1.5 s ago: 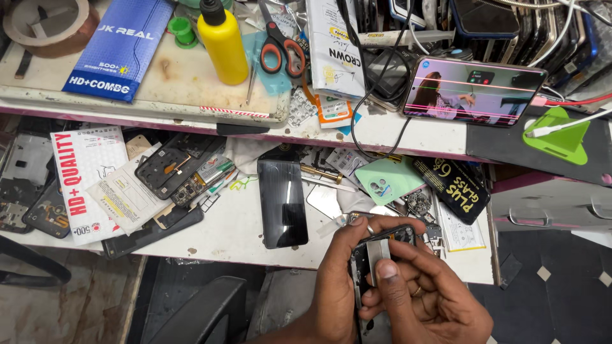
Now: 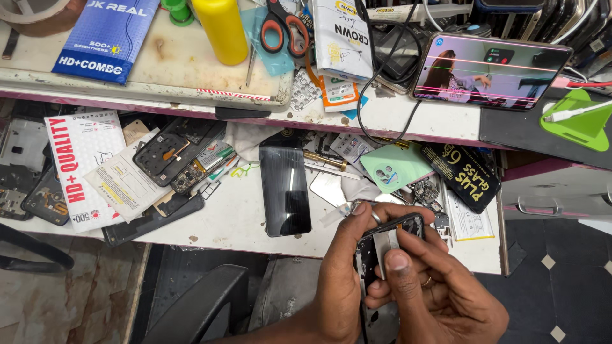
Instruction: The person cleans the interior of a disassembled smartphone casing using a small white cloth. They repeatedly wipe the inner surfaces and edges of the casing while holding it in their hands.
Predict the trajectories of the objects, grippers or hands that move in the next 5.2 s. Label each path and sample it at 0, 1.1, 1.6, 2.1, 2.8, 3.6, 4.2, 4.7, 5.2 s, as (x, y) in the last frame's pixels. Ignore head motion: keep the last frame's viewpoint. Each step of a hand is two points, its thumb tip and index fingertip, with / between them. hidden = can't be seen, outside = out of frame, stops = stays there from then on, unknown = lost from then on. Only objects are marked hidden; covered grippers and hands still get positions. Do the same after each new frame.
small silver blade: (385, 246) (381, 244) (375, 242) (383, 244) (378, 242) (382, 250) (377, 254) (373, 253) (371, 253)
right hand: (395, 256)/(404, 236) (393, 254)/(400, 236) (385, 252)/(393, 233) (395, 254)/(402, 237) (386, 247)/(392, 226) (398, 260)/(405, 245) (390, 260)/(394, 245) (384, 261)/(390, 245) (383, 263)/(389, 245)

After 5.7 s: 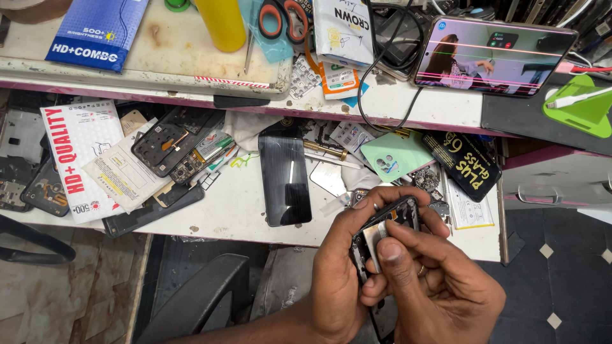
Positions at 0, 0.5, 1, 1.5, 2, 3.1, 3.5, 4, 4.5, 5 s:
disassembled smartphone casing: (384, 270) (384, 273) (385, 277) (384, 277) (383, 279) (383, 288) (382, 287) (379, 290) (383, 291) (384, 290)
small silver blade: (375, 239) (373, 240) (379, 240) (379, 239) (372, 239) (375, 247) (375, 247) (371, 251) (385, 235) (378, 245)
left hand: (359, 197)/(421, 202) (362, 198)/(423, 205) (365, 196)/(427, 208) (363, 196)/(427, 210) (364, 193)/(431, 214) (364, 191)/(429, 221) (361, 190)/(426, 223) (352, 188)/(419, 225) (354, 187)/(422, 227) (350, 186)/(423, 222)
right hand: (385, 246)/(393, 228) (384, 248)/(390, 230) (391, 245)/(399, 231) (393, 244)/(398, 229) (386, 244)/(391, 226) (393, 247)/(386, 236) (392, 243)/(382, 231) (388, 244)/(377, 234) (401, 235)/(397, 219) (391, 244)/(389, 227)

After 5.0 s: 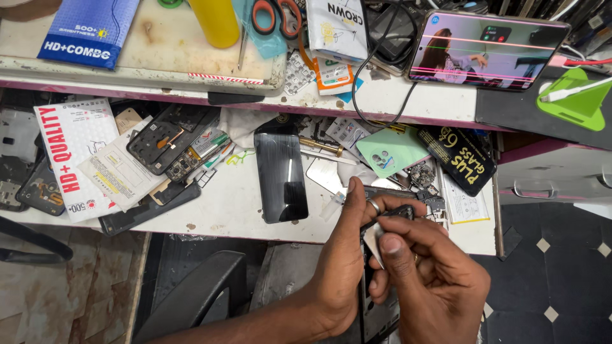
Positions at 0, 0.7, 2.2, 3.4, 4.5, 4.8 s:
disassembled smartphone casing: (380, 285) (381, 283) (374, 259) (379, 260) (388, 283) (388, 281)
small silver blade: (374, 241) (401, 231) hidden (492, 110) (391, 226) (394, 226)
left hand: (345, 182)/(418, 217) (344, 177)/(421, 212) (361, 183)/(396, 210) (352, 171)/(412, 183) (359, 185)/(438, 187) (357, 182)/(440, 185)
right hand: (387, 240)/(385, 223) (424, 228)/(413, 209) (520, 67)/(519, 71) (505, 118)/(505, 114) (405, 233)/(417, 216) (408, 232)/(422, 215)

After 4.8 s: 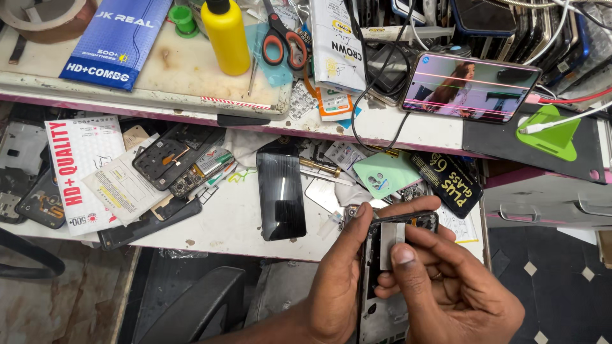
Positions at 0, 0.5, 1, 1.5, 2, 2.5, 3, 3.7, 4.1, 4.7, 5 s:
disassembled smartphone casing: (386, 291) (388, 288) (385, 277) (381, 278) (379, 279) (375, 276) (373, 275) (361, 273) (355, 273) (386, 289) (382, 295)
small silver blade: (391, 242) (391, 238) (385, 237) (382, 236) (377, 239) (378, 239) (377, 234) hidden hidden (390, 241) (395, 241)
left hand: (358, 200)/(432, 204) (359, 201)/(429, 203) (350, 200)/(415, 200) (353, 202)/(414, 203) (351, 198)/(413, 201) (352, 197)/(409, 204) (356, 196)/(410, 203) (342, 188)/(390, 196) (330, 198)/(384, 202) (367, 202)/(426, 217) (364, 205)/(427, 220)
right hand: (404, 247)/(416, 232) (405, 247)/(413, 232) (394, 242)/(398, 228) (392, 241)/(398, 223) (390, 244)/(393, 228) (389, 243)/(390, 228) (389, 240)/(389, 228) (214, 210)/(218, 205) (387, 244)/(390, 228) (403, 247)/(413, 233) (407, 248)/(417, 237)

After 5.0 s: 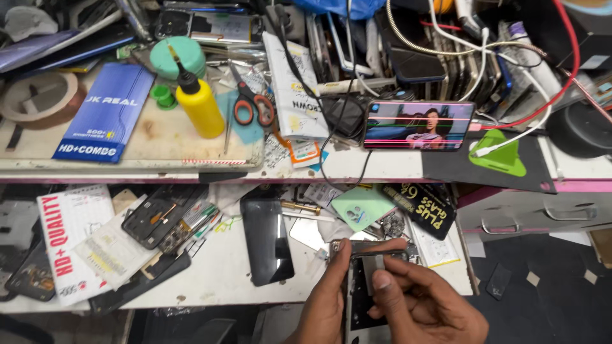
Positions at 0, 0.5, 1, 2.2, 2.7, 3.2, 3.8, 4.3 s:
small silver blade: (373, 269) (367, 270) (365, 274) (375, 274) (361, 276) stops
left hand: (340, 238)/(397, 245) (341, 242)/(399, 248) (342, 241)/(403, 251) (337, 242)/(403, 247) (326, 245)/(387, 237) (326, 246)/(386, 235) (328, 248)/(387, 239) (327, 248)/(386, 240)
right hand: (384, 273)/(392, 261) (380, 272)/(388, 259) (381, 274)/(388, 262) (390, 275)/(398, 263) (373, 278)/(378, 265) stops

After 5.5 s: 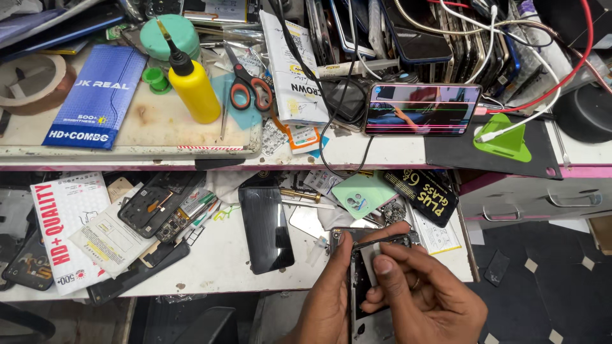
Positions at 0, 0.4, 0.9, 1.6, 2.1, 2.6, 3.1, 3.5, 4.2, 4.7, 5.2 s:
disassembled smartphone casing: (368, 312) (368, 315) (364, 305) (362, 305) (362, 308) (367, 309) (356, 294) (349, 288) (326, 273) (328, 276) (306, 271)
small silver blade: (371, 258) (366, 260) (362, 259) (366, 256) (366, 256) (381, 250) (417, 243) (411, 241) (400, 237) hidden hidden
left hand: (338, 228)/(400, 229) (344, 232)/(405, 236) (337, 232)/(388, 240) (341, 232)/(358, 247) (351, 229)/(382, 250) (352, 227)/(391, 252) (316, 207)/(377, 213) (298, 197)/(364, 201) (282, 191)/(329, 196) (283, 191)/(331, 197) (259, 190)/(308, 195)
right hand: (383, 263)/(388, 248) (378, 264)/(381, 246) (375, 262)/(374, 244) (376, 256)/(373, 243) (377, 254)/(371, 243) (393, 253)/(389, 233) (416, 248)/(412, 234) (446, 234)/(445, 236) (410, 238)/(403, 228) (430, 223)/(434, 230) (422, 259)/(418, 264)

